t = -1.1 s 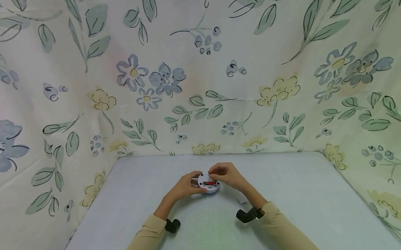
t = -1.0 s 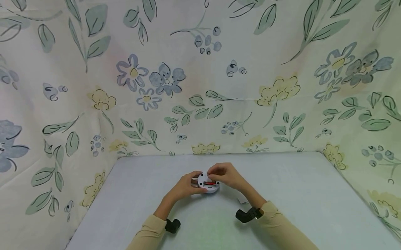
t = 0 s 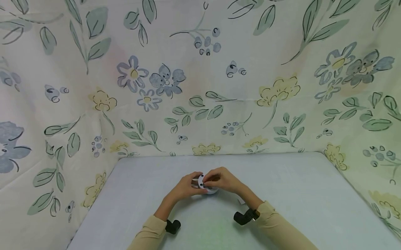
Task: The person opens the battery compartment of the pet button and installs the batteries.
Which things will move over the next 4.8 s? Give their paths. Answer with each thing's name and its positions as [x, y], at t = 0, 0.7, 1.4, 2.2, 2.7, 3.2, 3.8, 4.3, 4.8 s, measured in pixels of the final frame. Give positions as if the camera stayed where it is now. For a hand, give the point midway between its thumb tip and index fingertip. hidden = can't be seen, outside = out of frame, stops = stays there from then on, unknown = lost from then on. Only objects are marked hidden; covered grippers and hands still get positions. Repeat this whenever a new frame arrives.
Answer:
right hand: [204, 185] [207, 187] [206, 192] [210, 191] [221, 183] [233, 184] [243, 191] [246, 200] [248, 202]

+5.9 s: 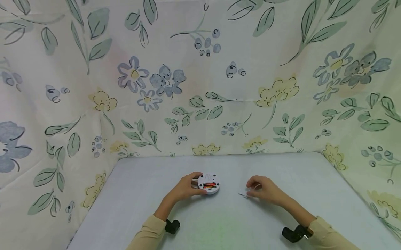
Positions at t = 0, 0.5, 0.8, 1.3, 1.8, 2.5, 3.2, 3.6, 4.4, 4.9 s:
white battery cover: [245, 194] [246, 194] [246, 194] [245, 192] [241, 185] [229, 181] [215, 181] [212, 183] [211, 184] [210, 185]
right hand: [248, 192] [248, 192] [246, 197] [246, 196] [241, 188] [229, 184] [215, 184] [212, 185] [210, 188] [210, 189]

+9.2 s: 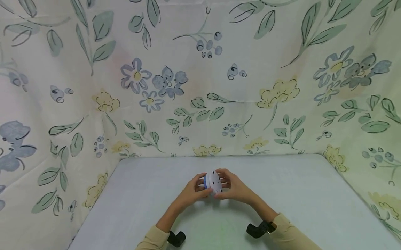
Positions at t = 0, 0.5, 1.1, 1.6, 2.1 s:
blue and white pet button: [213, 183] [212, 183] [213, 183] [216, 185] [220, 188]
left hand: [210, 182] [211, 184] [213, 188] [212, 186] [215, 188]
right hand: [214, 184] [213, 185] [215, 183] [218, 186] [222, 189]

